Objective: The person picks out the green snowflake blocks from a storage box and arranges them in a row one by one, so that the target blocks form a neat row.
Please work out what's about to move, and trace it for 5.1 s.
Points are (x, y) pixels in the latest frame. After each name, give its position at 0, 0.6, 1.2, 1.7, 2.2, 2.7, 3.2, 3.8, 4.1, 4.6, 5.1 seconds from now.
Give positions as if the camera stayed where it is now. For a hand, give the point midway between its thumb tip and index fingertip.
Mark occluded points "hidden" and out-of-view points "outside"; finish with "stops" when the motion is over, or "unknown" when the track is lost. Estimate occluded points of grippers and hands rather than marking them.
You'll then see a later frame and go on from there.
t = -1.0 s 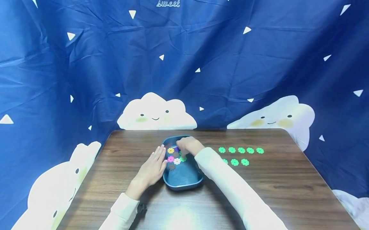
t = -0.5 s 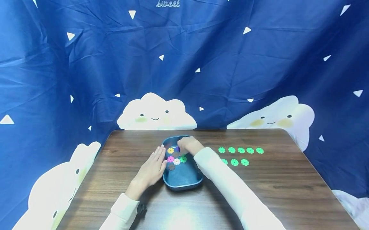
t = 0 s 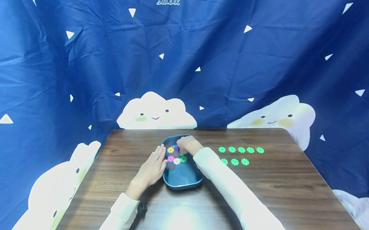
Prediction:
green snowflake block: hidden hidden (188, 144) (212, 139) (232, 142) (247, 147) (254, 153) (255, 161) stops
right hand: (185, 151) (184, 150) (191, 144) (215, 140) (237, 142) (252, 147) (257, 154) (258, 161) (258, 162) (247, 151) (208, 147)

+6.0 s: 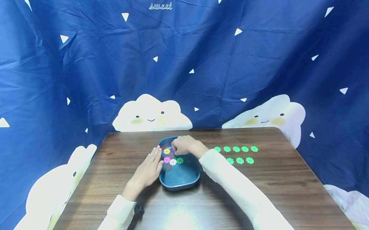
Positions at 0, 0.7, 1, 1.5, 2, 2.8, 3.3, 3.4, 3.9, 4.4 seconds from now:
green snowflake block: (180, 161) (179, 161) (179, 161) (178, 158) (177, 156) (194, 147) (215, 144) (220, 144) (241, 146) (256, 151)
right hand: (180, 153) (183, 160) (184, 158) (182, 157) (183, 155) (198, 147) (220, 145) (225, 145) (245, 146) (260, 152)

